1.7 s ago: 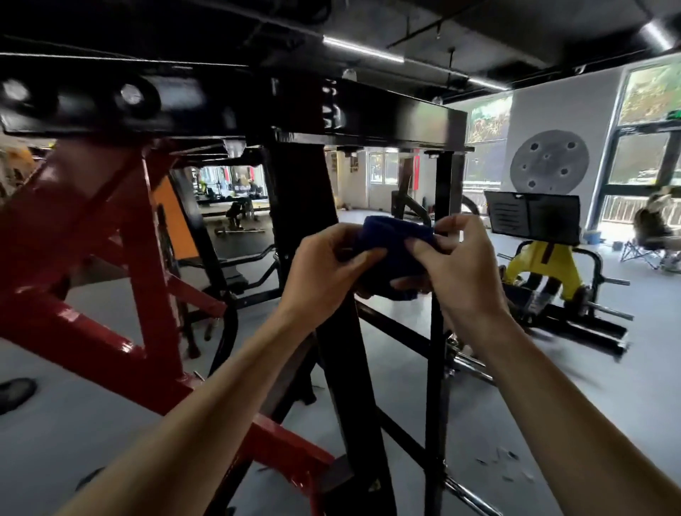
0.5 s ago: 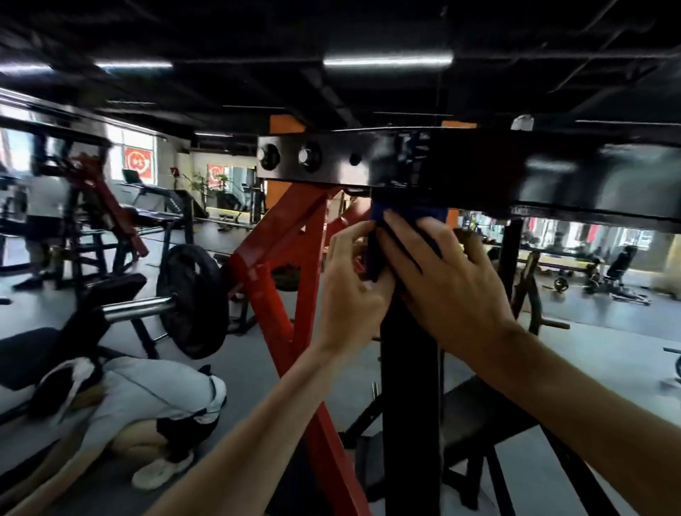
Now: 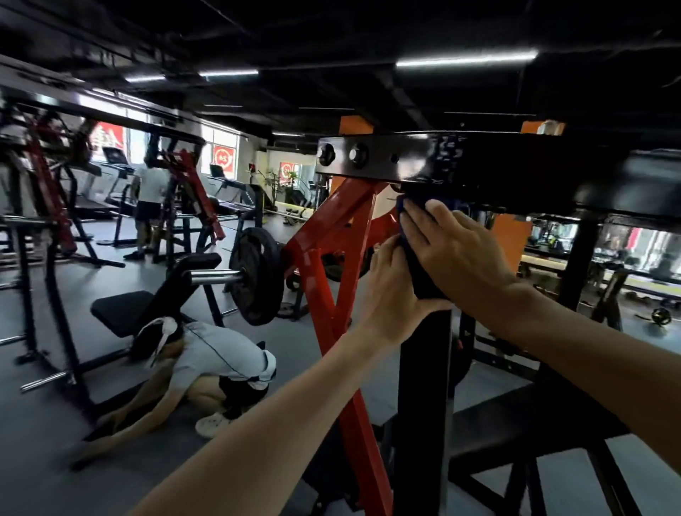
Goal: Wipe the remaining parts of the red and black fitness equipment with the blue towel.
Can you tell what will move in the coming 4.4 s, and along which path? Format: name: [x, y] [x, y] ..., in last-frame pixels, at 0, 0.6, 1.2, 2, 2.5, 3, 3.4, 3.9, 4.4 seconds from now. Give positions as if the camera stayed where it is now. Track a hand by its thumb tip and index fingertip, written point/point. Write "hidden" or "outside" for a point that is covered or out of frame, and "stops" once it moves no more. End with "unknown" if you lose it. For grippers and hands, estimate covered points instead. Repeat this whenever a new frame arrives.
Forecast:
blue towel: [417, 239] [410, 240] [411, 184] [496, 206] outside outside outside outside outside
left hand: [455, 302]/[409, 240] [455, 297]/[416, 245] [438, 253]/[392, 160] [457, 251]/[435, 162] [558, 276]/[583, 191] outside outside outside outside
right hand: [428, 245]/[414, 209] [425, 239]/[408, 207] [433, 197]/[427, 174] [535, 220]/[514, 182] outside outside outside outside outside

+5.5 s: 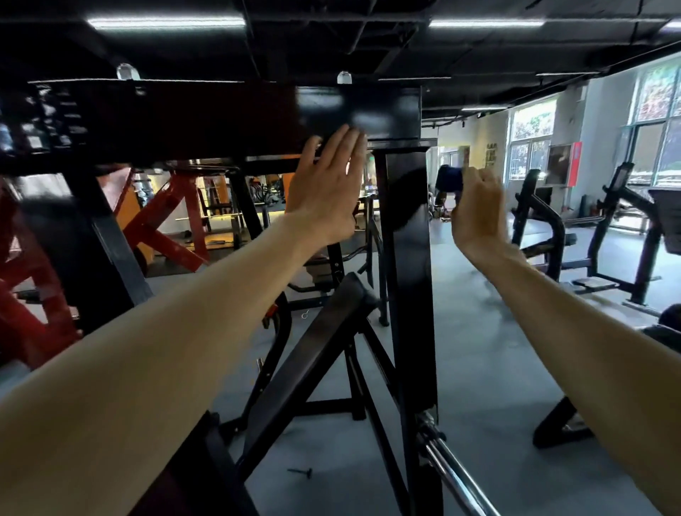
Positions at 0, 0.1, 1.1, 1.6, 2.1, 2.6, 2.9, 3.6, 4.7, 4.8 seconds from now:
blue towel: [450, 180] [457, 238] [404, 406] [427, 434] [400, 471] [425, 474] [432, 472] outside outside outside
left hand: [342, 209]/[360, 130] [357, 221]/[368, 146] [397, 384]/[432, 379] [393, 405]/[433, 401] [384, 425]/[422, 416] [381, 439]/[423, 449] [382, 444]/[422, 443] outside outside outside
right hand: [474, 198]/[469, 173] [476, 255]/[466, 239] [396, 432]/[410, 413] [431, 456]/[447, 443] [391, 496]/[410, 476] [426, 486]/[438, 472] [430, 487]/[427, 472] outside outside outside

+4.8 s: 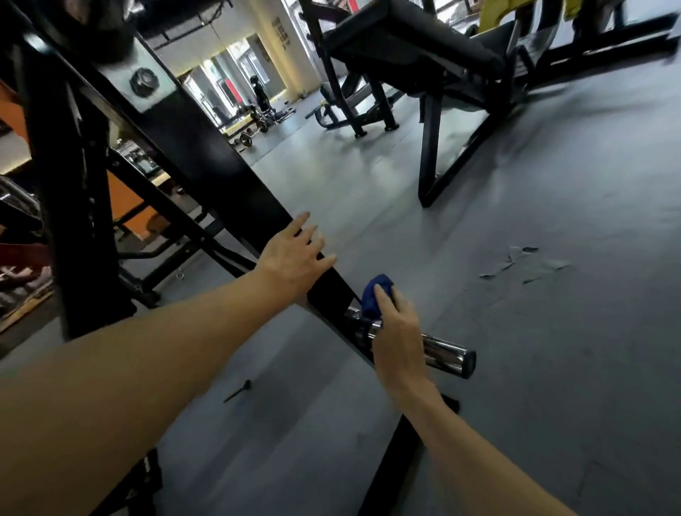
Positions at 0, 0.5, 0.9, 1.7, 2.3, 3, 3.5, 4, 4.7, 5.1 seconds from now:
blue towel: [375, 296] [354, 290] [352, 294] [325, 346] [378, 349] [370, 377] [423, 415] [430, 409] [434, 411] [404, 417]
left hand: [312, 290]/[337, 248] [317, 313]/[339, 263] [331, 315]/[352, 276] [311, 309]/[351, 296] [351, 384]/[386, 350] [354, 382]/[372, 342] [398, 406]/[416, 377] [393, 395]/[419, 376] [401, 390]/[420, 379] [384, 468]/[391, 444]
right hand: [387, 330]/[380, 288] [349, 324]/[357, 285] [342, 327]/[354, 293] [322, 374]/[330, 350] [378, 373]/[390, 341] [371, 404]/[380, 373] [429, 443]/[426, 408] [432, 446]/[431, 418] [442, 423]/[435, 420] [415, 428]/[411, 414]

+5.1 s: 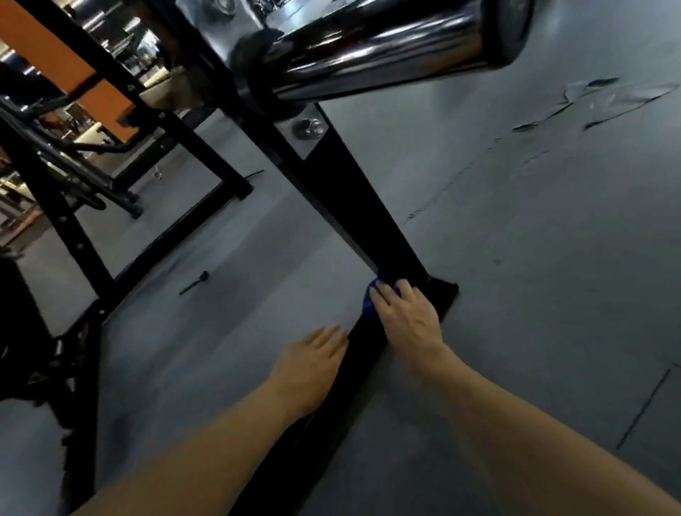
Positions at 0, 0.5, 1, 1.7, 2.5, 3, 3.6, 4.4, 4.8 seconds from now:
blue towel: [372, 298] [368, 298] [289, 439] outside outside outside outside outside outside
left hand: [332, 360]/[348, 331] [330, 396]/[339, 342] outside/[250, 475] outside outside outside outside outside outside
right hand: [387, 312]/[385, 296] [381, 304]/[379, 293] [325, 453]/[290, 433] outside outside outside outside outside outside

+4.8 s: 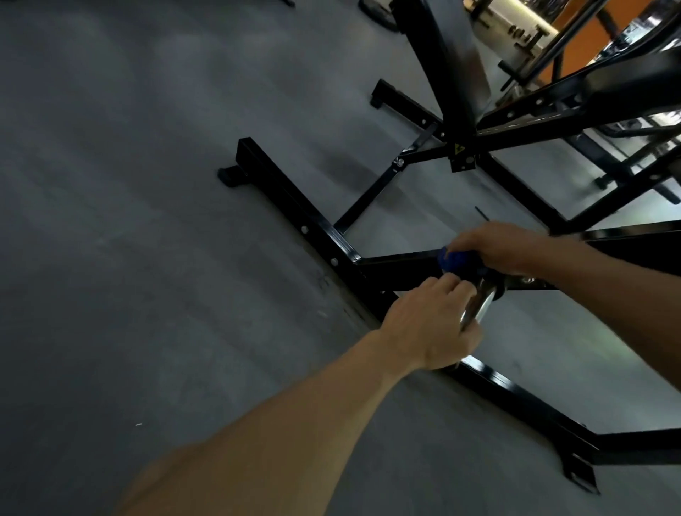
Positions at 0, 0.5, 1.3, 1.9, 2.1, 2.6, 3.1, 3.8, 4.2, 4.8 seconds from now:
blue towel: [460, 263] [485, 256] [555, 231] outside outside hidden hidden hidden hidden hidden
left hand: [473, 319]/[467, 298] [473, 318]/[468, 291] [527, 214]/[521, 229] outside unknown
right hand: [476, 257]/[447, 254] [514, 255]/[476, 244] [574, 231]/[551, 205] outside unknown

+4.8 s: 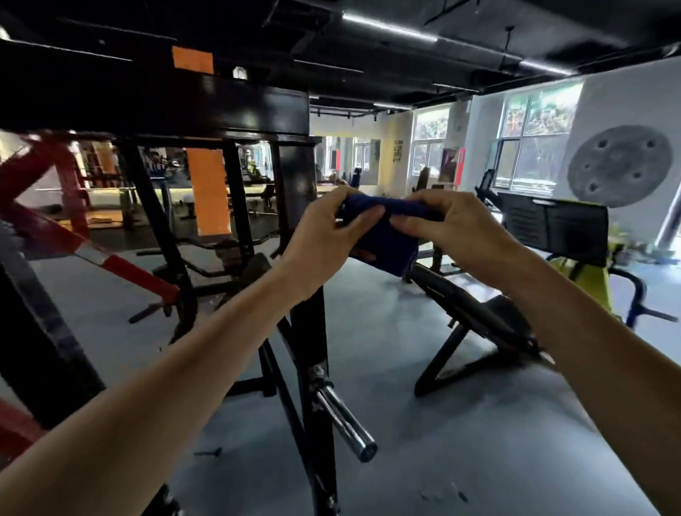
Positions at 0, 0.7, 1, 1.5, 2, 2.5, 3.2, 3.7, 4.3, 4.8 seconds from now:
blue towel: [385, 231] [405, 232] [393, 217] [359, 221] [344, 202] [322, 178] [304, 169] [305, 160] [275, 132] [241, 103]
left hand: [375, 212]/[371, 209] [402, 214]/[404, 215] [389, 201]/[389, 203] [355, 208]/[345, 209] [343, 192]/[340, 189] [304, 210]/[313, 161] [314, 188]/[325, 134] [307, 167]/[302, 108] [305, 182]/[305, 106] [287, 167]/[291, 86]
right hand: [395, 220]/[392, 213] [415, 216]/[411, 214] [398, 203]/[393, 203] [361, 218]/[351, 212] [343, 197]/[330, 194] [318, 174]/[323, 169] [310, 178]/[295, 156] [310, 173]/[301, 157] [271, 155]/[273, 135] [261, 124]/[259, 101]

